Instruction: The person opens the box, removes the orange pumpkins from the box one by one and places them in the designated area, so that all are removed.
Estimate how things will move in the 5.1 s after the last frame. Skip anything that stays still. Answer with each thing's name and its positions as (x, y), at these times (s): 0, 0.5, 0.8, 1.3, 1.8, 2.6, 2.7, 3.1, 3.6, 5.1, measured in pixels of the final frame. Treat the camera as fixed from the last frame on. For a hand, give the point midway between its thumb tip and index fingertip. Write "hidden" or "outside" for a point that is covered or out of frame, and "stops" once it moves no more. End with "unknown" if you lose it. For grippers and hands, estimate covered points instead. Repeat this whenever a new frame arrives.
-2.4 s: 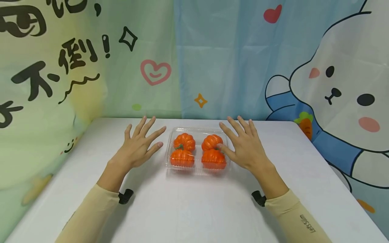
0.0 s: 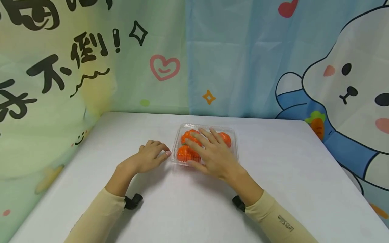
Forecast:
left hand: (175, 152) (175, 156) (175, 157) (175, 159) (176, 160) (176, 162) (176, 162) (177, 161) stops
right hand: (192, 150) (186, 155) (185, 160) (183, 163) (184, 166) (188, 164) (189, 163) (188, 161) (187, 158) (192, 151)

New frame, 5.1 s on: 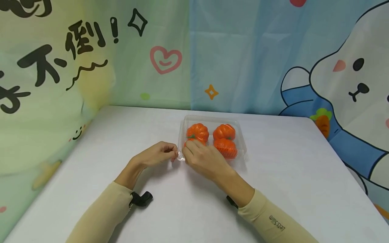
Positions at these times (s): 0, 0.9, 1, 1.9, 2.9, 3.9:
right hand: (194, 150) (212, 153) (215, 154) (234, 156) (246, 155) (253, 145)

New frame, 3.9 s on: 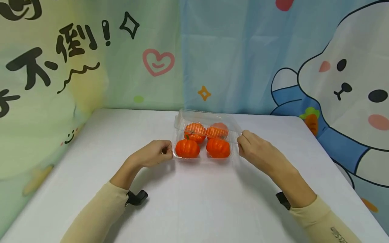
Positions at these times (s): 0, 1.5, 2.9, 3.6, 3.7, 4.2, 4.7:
clear plastic clamshell box: (204, 138) (202, 137) (202, 145) stops
left hand: (174, 155) (170, 161) (168, 169) stops
right hand: (244, 144) (239, 116) (231, 126) (229, 129) (229, 129) (232, 131) (229, 139)

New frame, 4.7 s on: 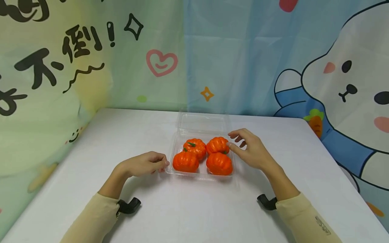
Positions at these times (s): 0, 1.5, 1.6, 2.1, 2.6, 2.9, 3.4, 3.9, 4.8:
small orange pumpkin: (219, 164) (214, 166) (214, 165) (214, 164) (215, 161) (217, 156) (221, 151) (231, 142) (253, 133)
right hand: (232, 140) (221, 163) (221, 163) (220, 160) (221, 158) (222, 154) (226, 151) (237, 144) (258, 135)

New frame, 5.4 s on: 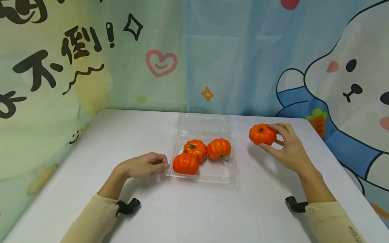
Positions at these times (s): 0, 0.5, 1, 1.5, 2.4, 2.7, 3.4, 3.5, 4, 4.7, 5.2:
small orange pumpkin: (263, 135) (270, 134) (277, 133) (280, 134) (282, 137) stops
right hand: (267, 136) (274, 135) (281, 135) (284, 134) (287, 136) (287, 134) (277, 133) (272, 134) (258, 134) (244, 136) (237, 139)

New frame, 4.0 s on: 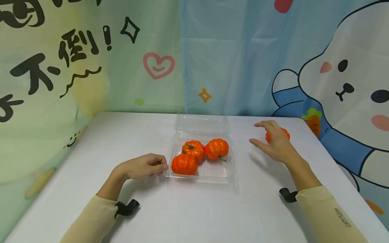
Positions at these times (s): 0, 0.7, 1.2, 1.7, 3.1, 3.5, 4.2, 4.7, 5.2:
small orange pumpkin: (216, 149) (216, 149) (216, 149) (216, 149) (214, 156) (213, 157) (214, 154) (217, 149) (222, 142)
right hand: (255, 134) (241, 136) (234, 138) (226, 144) (217, 158) (215, 159) (215, 157) (220, 151) (226, 146)

